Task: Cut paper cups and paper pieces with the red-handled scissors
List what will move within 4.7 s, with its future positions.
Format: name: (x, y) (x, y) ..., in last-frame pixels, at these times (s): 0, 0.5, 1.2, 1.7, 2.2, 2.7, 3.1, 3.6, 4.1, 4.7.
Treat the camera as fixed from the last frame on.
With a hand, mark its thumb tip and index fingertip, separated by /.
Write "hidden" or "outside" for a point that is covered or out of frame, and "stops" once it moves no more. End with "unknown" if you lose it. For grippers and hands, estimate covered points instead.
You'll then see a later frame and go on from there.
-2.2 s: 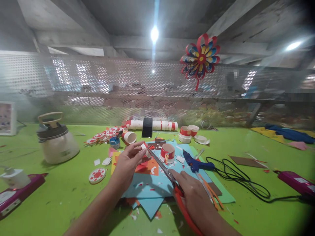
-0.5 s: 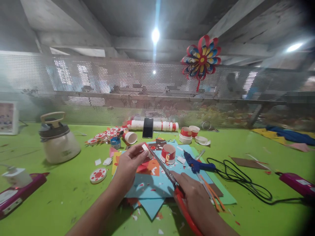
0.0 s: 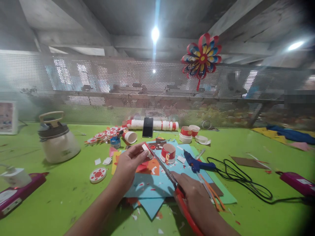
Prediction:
right hand: (176, 189)/(167, 177) (176, 188)/(167, 174) (177, 190)/(166, 176) (177, 191)/(165, 179) (177, 192)/(165, 177) (177, 192)/(165, 178) (175, 192)/(165, 179) (177, 192)/(166, 181) stops

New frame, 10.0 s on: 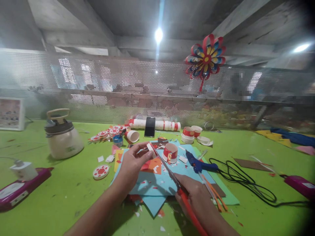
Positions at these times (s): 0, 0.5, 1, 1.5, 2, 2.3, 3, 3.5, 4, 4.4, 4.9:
right hand: (180, 191)/(168, 182) (180, 191)/(169, 181) (180, 192)/(169, 182) (180, 191)/(169, 180) (180, 191)/(169, 182) (180, 191)/(171, 184) (180, 190)/(171, 186) (181, 191)/(170, 182) (181, 192)/(171, 188) (180, 191)/(172, 189) (180, 191)/(171, 186)

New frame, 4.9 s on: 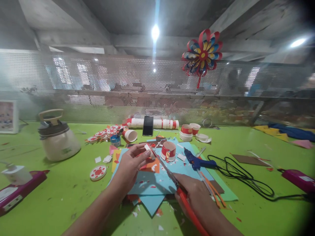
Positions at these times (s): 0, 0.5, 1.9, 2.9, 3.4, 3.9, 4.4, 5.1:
right hand: (178, 190)/(169, 185) (178, 189)/(168, 181) (178, 189)/(169, 183) (177, 188)/(169, 177) (178, 187)/(169, 177) stops

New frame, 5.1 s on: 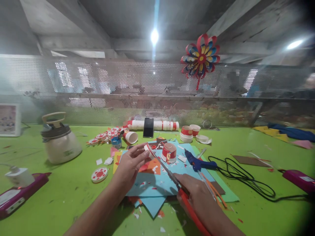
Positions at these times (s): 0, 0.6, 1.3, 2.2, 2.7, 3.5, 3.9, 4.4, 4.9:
right hand: (180, 190)/(169, 180) (180, 190)/(170, 182) (181, 192)/(169, 183) (180, 192)/(169, 180) (180, 193)/(169, 187) (179, 190)/(169, 183) (179, 190)/(169, 182) (179, 191)/(169, 182) (179, 189)/(170, 186)

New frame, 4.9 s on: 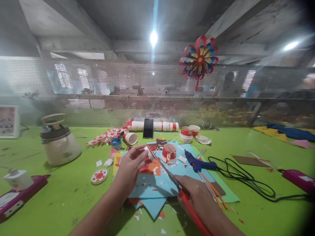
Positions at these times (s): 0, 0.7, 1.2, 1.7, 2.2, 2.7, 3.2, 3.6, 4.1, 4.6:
right hand: (179, 190)/(170, 187) (181, 194)/(170, 185) (180, 192)/(169, 184) (180, 194)/(169, 184) (181, 194)/(170, 186) (182, 193)/(171, 187) (181, 193)/(171, 185) (179, 190)/(173, 190) (180, 190)/(172, 183) (181, 189)/(172, 176)

